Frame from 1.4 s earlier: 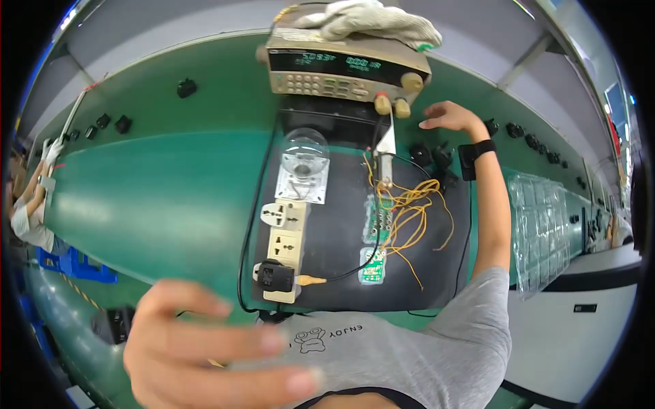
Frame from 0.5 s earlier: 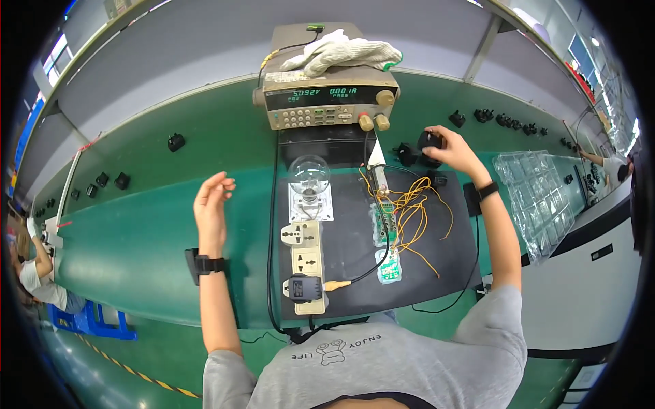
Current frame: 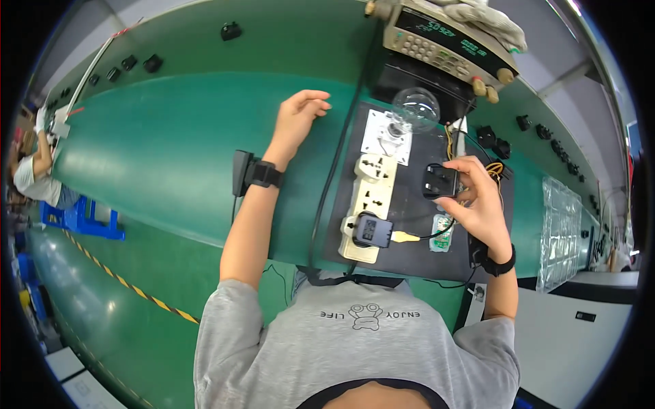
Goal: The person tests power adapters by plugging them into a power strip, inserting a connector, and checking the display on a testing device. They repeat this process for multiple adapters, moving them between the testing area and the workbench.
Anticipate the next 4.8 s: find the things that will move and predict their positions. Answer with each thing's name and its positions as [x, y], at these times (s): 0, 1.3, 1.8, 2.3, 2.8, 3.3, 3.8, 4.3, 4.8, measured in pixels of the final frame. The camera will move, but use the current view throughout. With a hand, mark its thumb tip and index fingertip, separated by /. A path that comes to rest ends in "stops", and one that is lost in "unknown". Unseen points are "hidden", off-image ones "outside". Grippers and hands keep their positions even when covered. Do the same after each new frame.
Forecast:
black power adapter: [372, 231] [372, 231] [371, 238] [332, 216] [290, 87] [277, 56] [283, 51] stops
black power adapter: [441, 182] [385, 165] [388, 171] stops
black power adapter: [501, 148] [501, 148] [501, 148] [501, 148] [501, 148] [501, 148] [516, 152] [413, 233] [377, 238]
yellow USB test connector with black cable: [403, 237] [403, 237] [398, 244] [416, 179] stops
left hand: [318, 100]/[327, 96] [358, 124]/[364, 117] [368, 258]/[382, 212] [345, 254]/[335, 180] [299, 94]/[282, 78] [286, 59]/[265, 51] [282, 58]/[244, 53] [302, 94]/[279, 81] [311, 100]/[292, 89]
right hand: [445, 200]/[448, 165] [392, 187]/[379, 157] [405, 258]/[402, 240] [418, 188]/[419, 177] [415, 190]/[416, 179] [505, 161]/[515, 135] [508, 162]/[523, 145] [420, 251]/[417, 211] [394, 252]/[375, 221]

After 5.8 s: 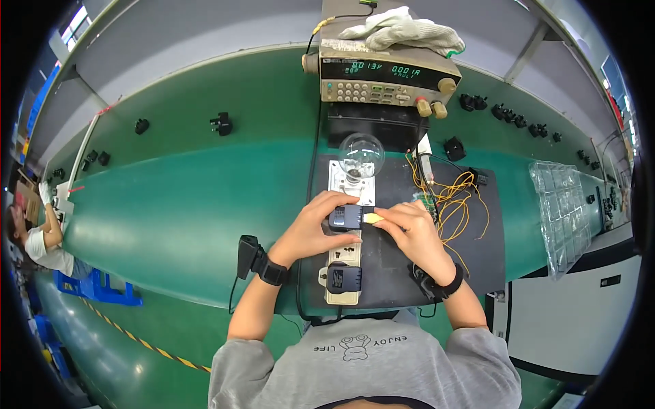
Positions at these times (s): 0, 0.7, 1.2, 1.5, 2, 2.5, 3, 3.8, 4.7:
black power adapter: [346, 217] [344, 215] [343, 219] [312, 193] [270, 171] [263, 128] [238, 107] stops
black power adapter: [454, 149] [454, 149] [454, 149] [454, 149] [454, 149] [454, 149] [449, 151] [364, 176] [345, 215]
yellow USB test connector with black cable: [372, 218] [372, 216] [387, 223] [379, 272] [369, 280] stops
left hand: [355, 241]/[356, 203] [353, 235]/[352, 202] [346, 237]/[348, 205] [310, 215]/[308, 175] [271, 163]/[260, 160] [263, 128]/[243, 125] [263, 119]/[236, 116] [339, 188]/[340, 166] [352, 297]/[354, 255]
right hand: [379, 225]/[380, 212] [378, 224]/[378, 212] [396, 233]/[397, 223] [391, 277]/[390, 267] [381, 285]/[379, 274] [464, 166]/[468, 153] [446, 141]/[459, 147] [369, 202]/[363, 158] [388, 282]/[384, 262]

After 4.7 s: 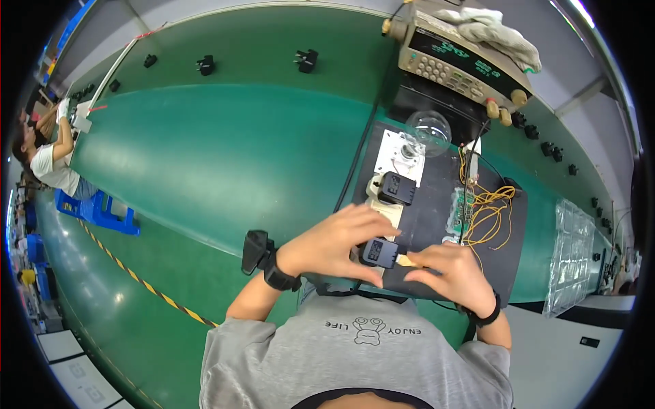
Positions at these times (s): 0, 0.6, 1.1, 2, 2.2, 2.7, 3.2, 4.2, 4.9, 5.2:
black power adapter: [380, 253] [367, 254] [352, 251] [281, 76] [227, 61] stops
yellow USB test connector with black cable: [406, 261] [423, 201] [417, 196] stops
black power adapter: hidden hidden hidden hidden hidden hidden hidden hidden [493, 115] [520, 184]
black power adapter: hidden hidden hidden [528, 120] [528, 120] [518, 127] [534, 230] stops
left hand: [378, 274]/[393, 231] [374, 275]/[388, 241] [366, 273]/[379, 240] [307, 74]/[287, 60] [334, 46]/[305, 19] [508, 162]/[511, 140] [485, 113]/[481, 89] [522, 167]/[521, 161] [485, 239]/[497, 205] [463, 225]/[466, 188]
right hand: [416, 267]/[418, 246] [428, 209]/[430, 197] [418, 207]/[416, 197] [517, 168]/[534, 138] [501, 139]/[513, 106] [503, 136]/[510, 126] [535, 174]/[544, 148] [535, 164]/[534, 171] [484, 122]/[480, 111] [525, 169]/[519, 167]

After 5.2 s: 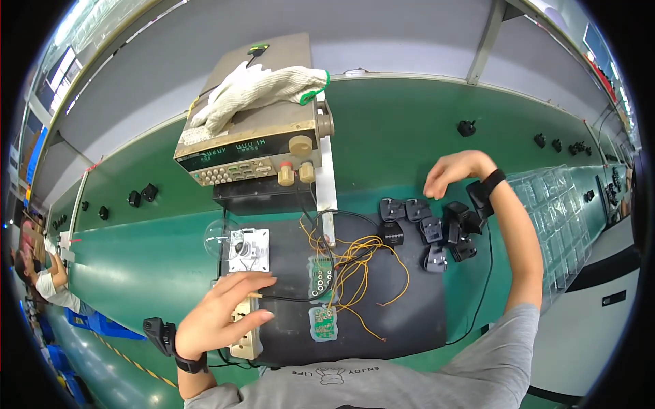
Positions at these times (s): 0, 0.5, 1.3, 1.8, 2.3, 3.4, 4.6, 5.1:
black power adapter: [225, 296] [225, 296] [225, 296] [225, 296] [230, 291] [243, 286] [209, 163] [209, 163]
black power adapter: [467, 128] [460, 143] [276, 365] [226, 344] [220, 342] [228, 342] stops
black power adapter: [434, 260] [434, 260] [434, 260] [434, 260] [434, 260] [434, 260] [438, 280] [246, 281]
yellow USB test connector with black cable: [248, 299] [248, 299] [248, 299] [248, 299] [248, 299] [251, 346] stops
left hand: [272, 320]/[273, 284] [208, 323]/[203, 299] [289, 357]/[301, 334] [191, 289]/[187, 267] [233, 297]/[230, 262] [242, 306]/[238, 278] [207, 193]/[186, 186] [217, 231]/[214, 226]
right hand: [431, 187]/[430, 185] [462, 149]/[458, 136] [322, 348]/[305, 309] [259, 355]/[246, 327] [256, 351]/[237, 329] [276, 349]/[272, 342] [431, 287]/[450, 265] [247, 297]/[232, 271]

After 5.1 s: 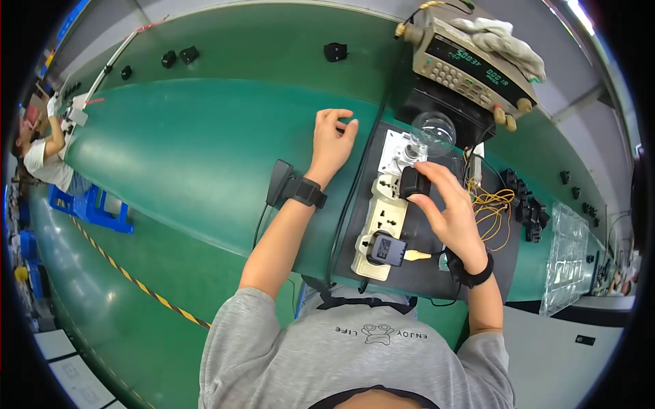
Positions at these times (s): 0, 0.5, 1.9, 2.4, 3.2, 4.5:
black power adapter: [387, 249] [387, 249] [356, 84] [259, 45] stops
black power adapter: [414, 183] [395, 188] stops
black power adapter: hidden hidden [518, 213] [517, 225] [447, 231] [384, 251]
yellow USB test connector with black cable: [416, 256] [416, 256] [416, 256] [416, 256] [416, 256] [436, 202]
left hand: [354, 122]/[348, 115] [373, 131]/[368, 129] [328, 95]/[313, 80] [324, 105]/[307, 92] [340, 116]/[344, 119] [351, 123]/[351, 128]
right hand: [416, 200]/[421, 166] [399, 209]/[401, 174] [509, 223]/[523, 202] [512, 231]/[524, 216] [472, 231]/[447, 198] [442, 213]/[445, 205]

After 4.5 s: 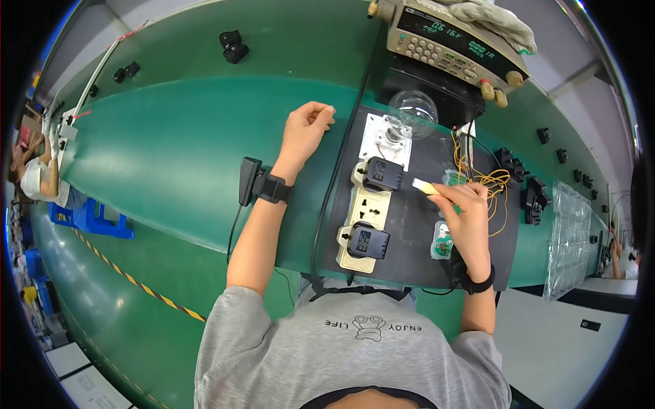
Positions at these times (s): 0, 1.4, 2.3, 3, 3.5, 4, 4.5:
yellow USB test connector with black cable: [426, 187] [409, 187] [409, 187] [413, 187] [411, 185] stops
left hand: [332, 109]/[333, 114] [330, 114]/[331, 117] [383, 195]/[391, 158] [379, 199]/[389, 165] [376, 200]/[388, 165] [376, 203]/[388, 163] [377, 204]/[390, 158]
right hand: [433, 198]/[436, 190] [421, 205]/[433, 174] [416, 200]/[422, 179] [419, 199]/[421, 185] [419, 196]/[419, 185] stops

